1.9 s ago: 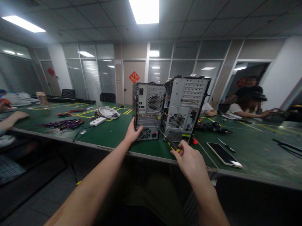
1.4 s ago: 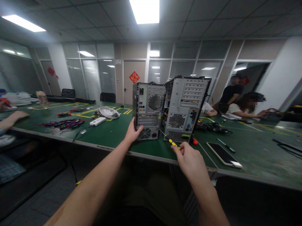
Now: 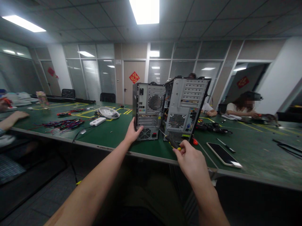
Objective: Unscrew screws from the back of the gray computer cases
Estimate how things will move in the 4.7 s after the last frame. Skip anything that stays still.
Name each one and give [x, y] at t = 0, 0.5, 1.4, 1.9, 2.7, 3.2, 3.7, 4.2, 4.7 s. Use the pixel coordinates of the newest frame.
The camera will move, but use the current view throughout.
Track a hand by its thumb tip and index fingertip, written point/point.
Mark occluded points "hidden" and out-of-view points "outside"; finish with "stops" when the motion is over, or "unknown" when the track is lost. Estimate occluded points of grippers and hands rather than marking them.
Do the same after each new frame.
right hand: [176, 149]/[179, 150] [174, 146]/[178, 152] [174, 148]/[178, 149] [175, 143]/[179, 151] [173, 140]/[178, 153] [171, 143]/[175, 147] [174, 146]/[176, 146] stops

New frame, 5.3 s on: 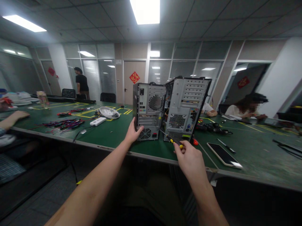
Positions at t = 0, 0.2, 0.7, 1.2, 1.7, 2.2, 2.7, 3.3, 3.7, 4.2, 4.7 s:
right hand: [175, 144]/[176, 144] [175, 143]/[177, 143] [176, 144]/[176, 144] [173, 148]/[175, 150] [171, 150]/[174, 152] [172, 148]/[175, 150] [173, 147]/[176, 148] [172, 147]/[175, 148] [172, 148]/[174, 147] [171, 145]/[175, 147] [172, 144]/[175, 147]

